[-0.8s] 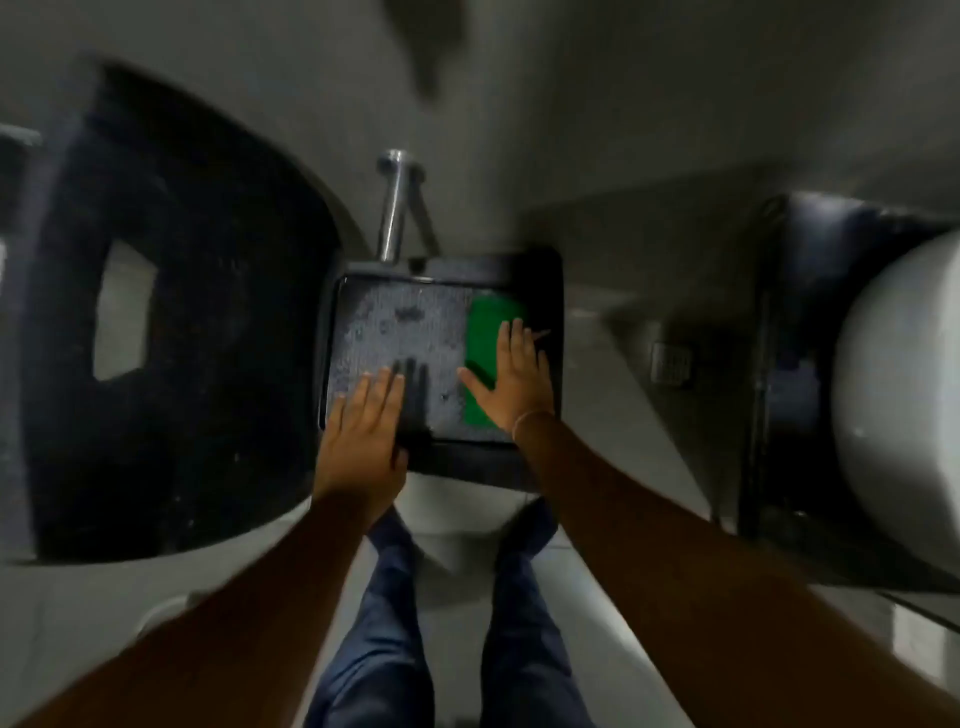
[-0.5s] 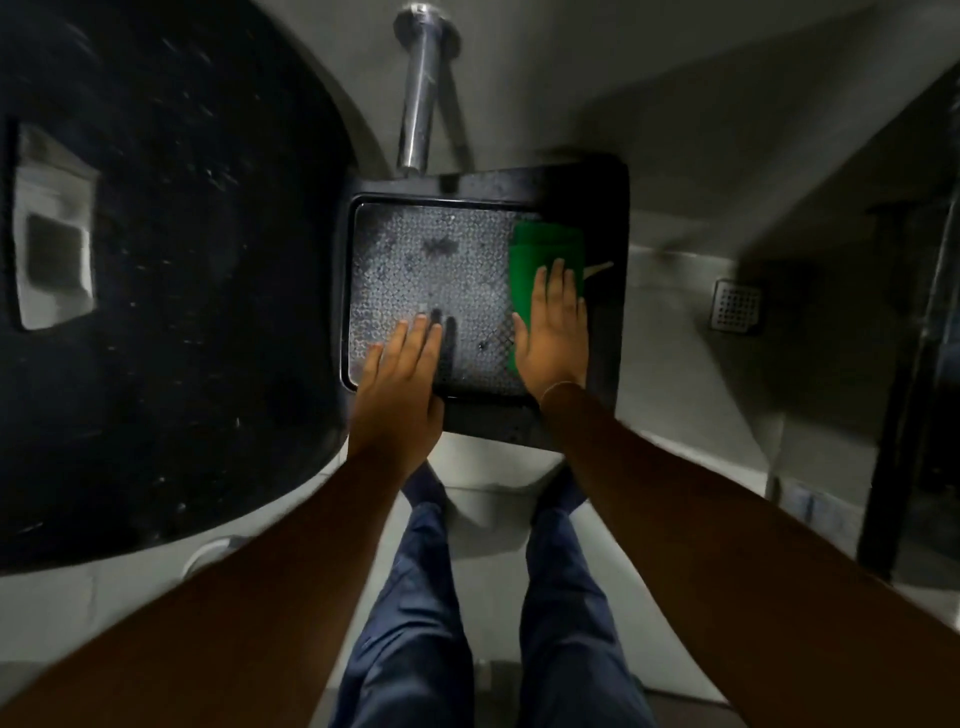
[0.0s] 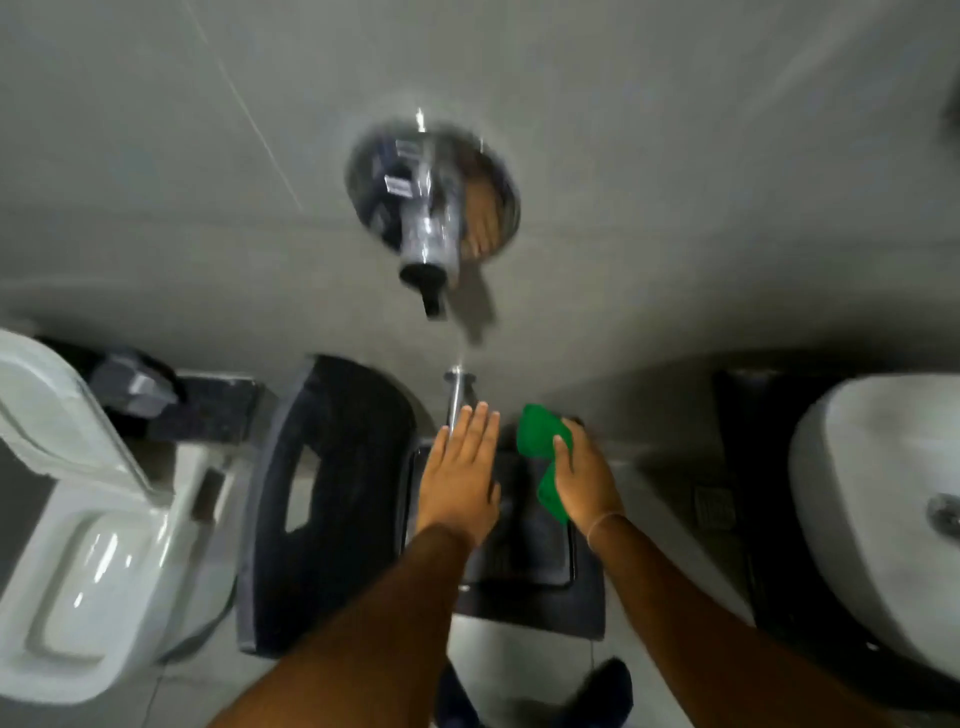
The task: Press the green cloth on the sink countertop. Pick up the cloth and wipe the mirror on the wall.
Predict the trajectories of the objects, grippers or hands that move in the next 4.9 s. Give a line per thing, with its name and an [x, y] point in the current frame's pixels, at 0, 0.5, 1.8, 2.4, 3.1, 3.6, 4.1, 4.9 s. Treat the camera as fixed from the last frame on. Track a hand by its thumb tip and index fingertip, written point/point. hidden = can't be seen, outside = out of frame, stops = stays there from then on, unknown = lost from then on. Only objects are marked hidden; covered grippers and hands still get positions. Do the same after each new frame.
green cloth: [546, 456] [894, 67] outside hidden hidden hidden outside hidden
left hand: [493, 480]/[490, 405] outside unknown
right hand: [560, 441]/[564, 424] outside outside unknown

